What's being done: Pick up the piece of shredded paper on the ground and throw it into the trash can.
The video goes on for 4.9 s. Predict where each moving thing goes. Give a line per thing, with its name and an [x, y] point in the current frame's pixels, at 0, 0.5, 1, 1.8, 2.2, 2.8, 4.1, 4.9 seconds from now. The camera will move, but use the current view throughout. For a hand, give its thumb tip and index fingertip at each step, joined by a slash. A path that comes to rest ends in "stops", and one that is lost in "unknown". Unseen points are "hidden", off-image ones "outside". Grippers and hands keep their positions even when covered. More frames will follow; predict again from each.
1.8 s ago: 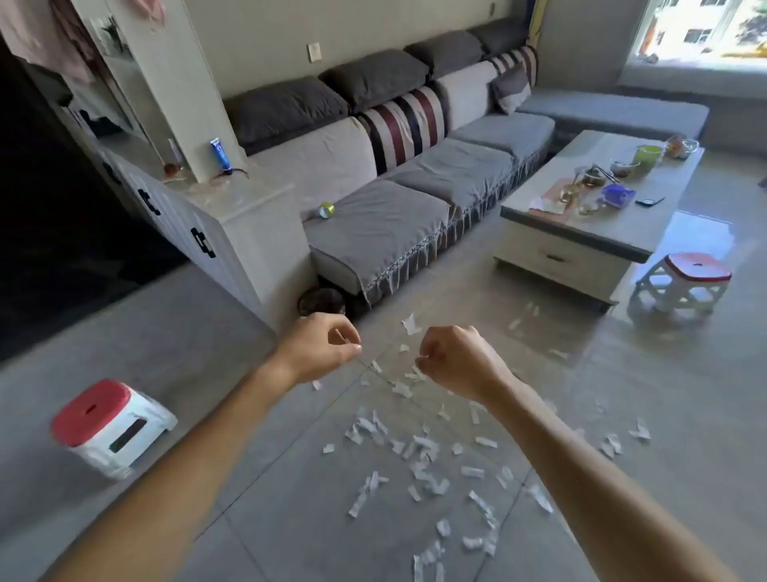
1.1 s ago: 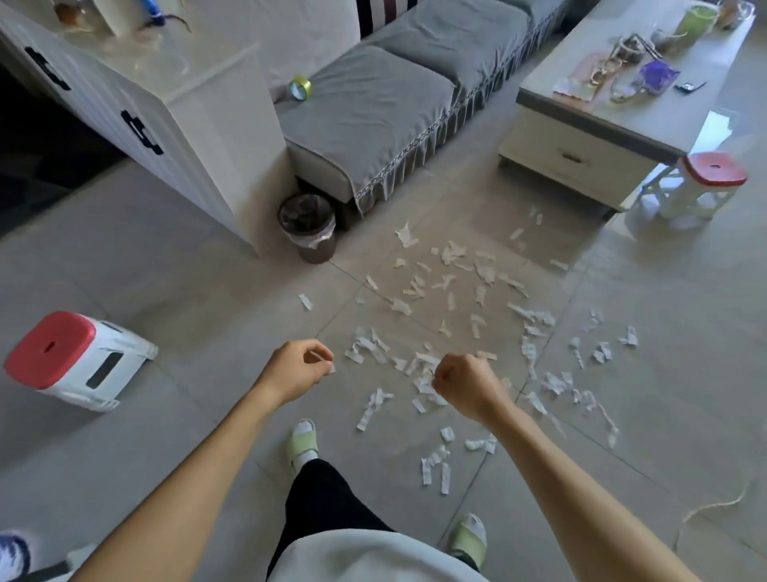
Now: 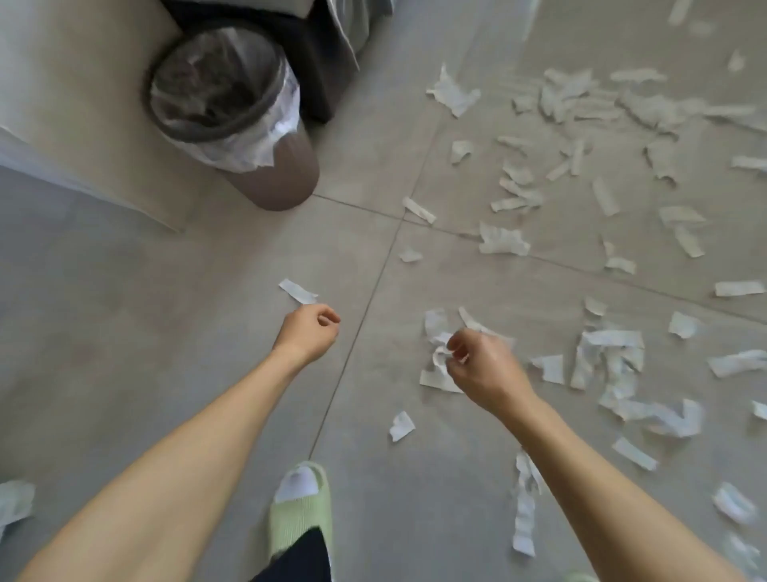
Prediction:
white paper strip: [297, 292] [323, 288] [399, 411] hidden hidden hidden hidden hidden
bunch of white paper scraps: [440, 354] [440, 354] [436, 353] [494, 333] [534, 346] [560, 349] [267, 108] hidden
left hand: [332, 328]/[343, 325] [337, 311]/[341, 301] [413, 434]/[419, 390] [452, 323]/[457, 298] [473, 304]/[465, 315] [524, 313]/[506, 306] [207, 80]/[206, 96] [208, 144]/[231, 138]
right hand: [454, 358]/[445, 351] [429, 331]/[426, 325] [430, 385]/[432, 340] [500, 352]/[490, 323] [533, 350]/[531, 346] [566, 364]/[559, 358] [251, 81]/[258, 93] [236, 132]/[234, 114]

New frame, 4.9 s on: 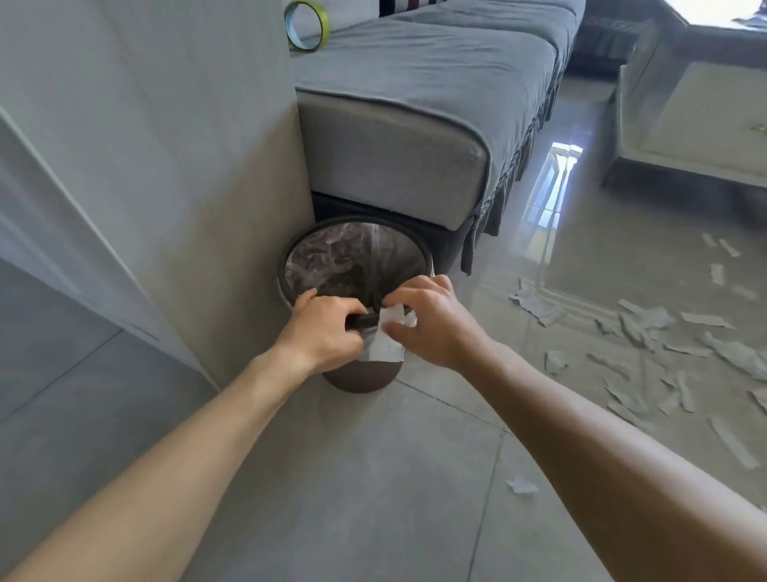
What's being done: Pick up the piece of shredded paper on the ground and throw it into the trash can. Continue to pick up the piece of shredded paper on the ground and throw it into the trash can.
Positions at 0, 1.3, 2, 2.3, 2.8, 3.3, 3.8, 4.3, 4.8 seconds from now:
brown trash can with plastic liner: [356, 294] [434, 383] [416, 430] stops
left hand: [357, 330]/[375, 324] [564, 503]/[557, 469] [629, 543]/[614, 513] [569, 524]/[565, 502] [596, 543]/[582, 515] [625, 581]/[633, 574] outside outside outside
right hand: [388, 320]/[385, 300] [644, 517]/[621, 510] outside outside outside outside outside outside outside

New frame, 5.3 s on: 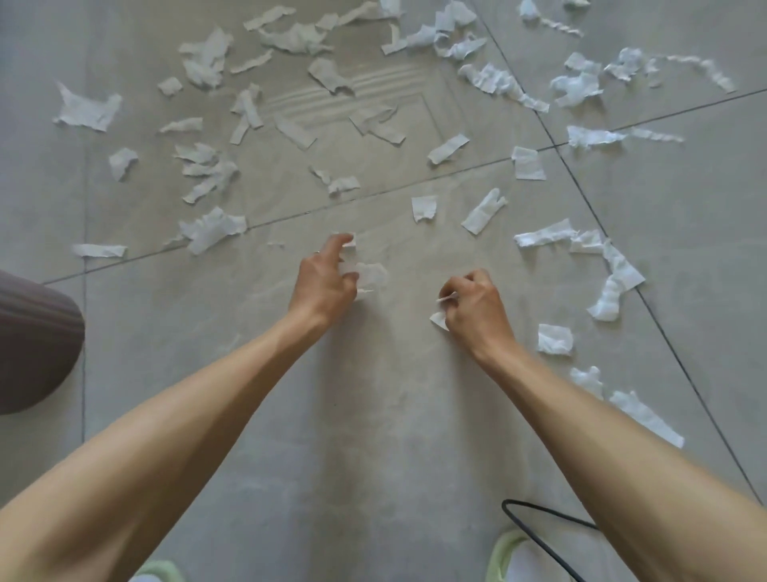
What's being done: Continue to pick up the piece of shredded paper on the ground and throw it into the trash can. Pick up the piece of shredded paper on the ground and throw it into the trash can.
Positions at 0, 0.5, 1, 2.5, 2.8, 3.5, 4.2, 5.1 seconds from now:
brown trash can with plastic liner: [36, 340] [36, 340] [36, 340] [36, 340] outside outside stops
bunch of white paper scraps: [443, 312] [426, 228] [410, 210] outside outside outside hidden hidden
bunch of white paper strips: [357, 276] [347, 217] [348, 183] outside hidden hidden hidden hidden
bunch of white paper scraps: [212, 228] [212, 228] [212, 228] [212, 228] [212, 228] [212, 228] [218, 237] [231, 187]
left hand: [350, 273]/[353, 239] [343, 220]/[353, 219] [341, 188]/[346, 186] outside outside outside [134, 236]/[145, 227] [125, 184]/[138, 183]
right hand: [456, 303]/[442, 299] [435, 227]/[423, 214] [422, 212]/[417, 209] outside outside [98, 186]/[104, 197] [201, 250]/[183, 194] [211, 164]/[207, 164]

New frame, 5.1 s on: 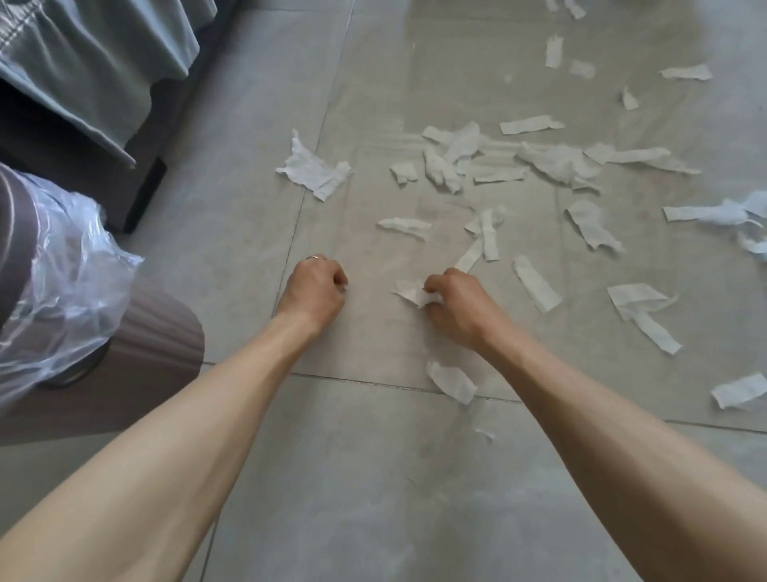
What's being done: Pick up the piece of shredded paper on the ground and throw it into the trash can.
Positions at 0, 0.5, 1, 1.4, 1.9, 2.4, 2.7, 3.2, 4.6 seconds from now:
brown trash can with plastic liner: [84, 324] [84, 324] [84, 324] [84, 324] [84, 324] [38, 275] [96, 236] [180, 263] [180, 263]
bunch of white paper scraps: [417, 294] [440, 371] [454, 397] [323, 266] [51, 239] [114, 253] stops
crumpled white paper scraps: [314, 169] [314, 169] [314, 169] [314, 169] [314, 169] [314, 169] [314, 169] [314, 169] [432, 189]
left hand: [332, 283]/[342, 281] [368, 365]/[378, 361] [399, 397]/[407, 393] [226, 305]/[224, 295] outside [28, 312]/outside [183, 187]/[141, 164] [349, 196]/[348, 198] [444, 235]/[438, 193]
right hand: [436, 300]/[426, 291] [453, 391]/[443, 388] [484, 423]/[471, 418] [311, 311]/[317, 318] outside [104, 257]/[60, 261] [293, 235]/[262, 233] [487, 205]/[468, 204] [500, 245]/[500, 212]

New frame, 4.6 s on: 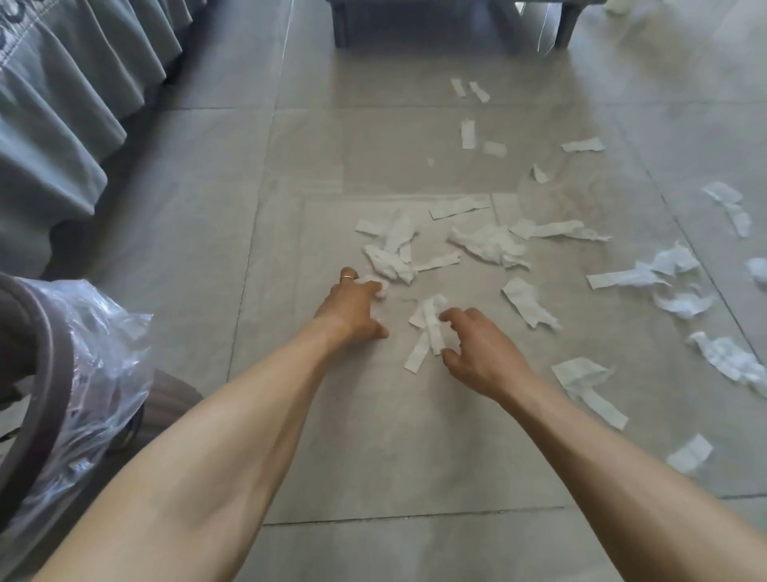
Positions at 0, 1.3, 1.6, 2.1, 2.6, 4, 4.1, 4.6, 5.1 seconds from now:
brown trash can with plastic liner: [78, 408] [78, 408] [78, 408] [78, 408] [78, 408] [78, 408] [78, 408] [78, 408] [13, 418]
crumpled white paper scraps: [373, 286] [392, 337] [397, 290] [399, 285] [342, 332] [275, 288] [144, 287] outside [127, 312]
left hand: [390, 335]/[379, 288] [394, 331]/[395, 315] [393, 287]/[403, 234] [400, 280]/[400, 289] [345, 330]/[343, 339] [286, 278]/[284, 284] [156, 281]/[155, 283] outside [47, 478]/outside
right hand: [444, 348]/[440, 311] [477, 327]/[494, 342] [476, 281]/[488, 274] [446, 311]/[459, 324] [384, 346]/[403, 342] [323, 250]/[348, 286] [210, 221]/[252, 269] outside [104, 319]/[55, 333]

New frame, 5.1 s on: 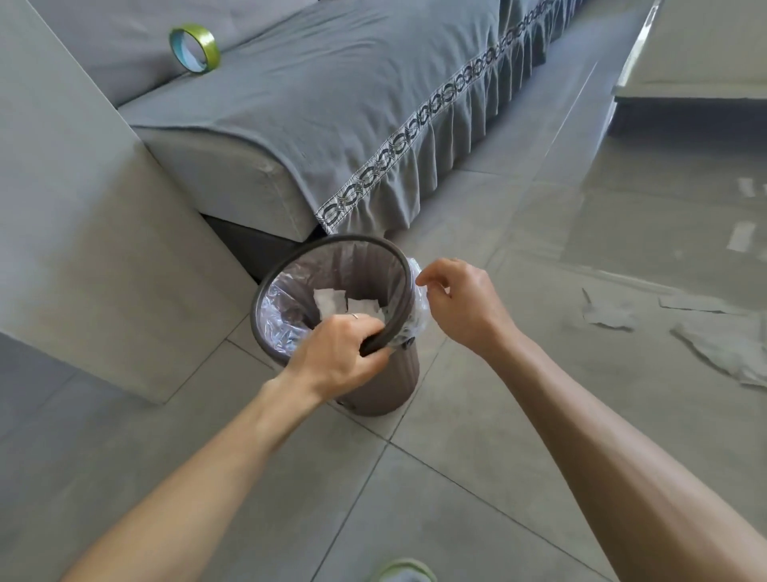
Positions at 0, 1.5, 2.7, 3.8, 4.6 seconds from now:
brown trash can with plastic liner: [342, 322] [482, 272] [482, 272] [482, 272] [505, 244]
bunch of white paper scraps: [725, 350] [725, 350] [704, 349] [550, 190] [544, 230]
left hand: [397, 344]/[369, 354] [650, 325]/[623, 296] [690, 319]/[687, 319] [518, 191]/[512, 187] [567, 262]/[536, 268]
right hand: [440, 285]/[416, 283] [759, 354]/[744, 350] [709, 365]/[712, 353] [605, 124]/[552, 162] [584, 242]/[568, 172]

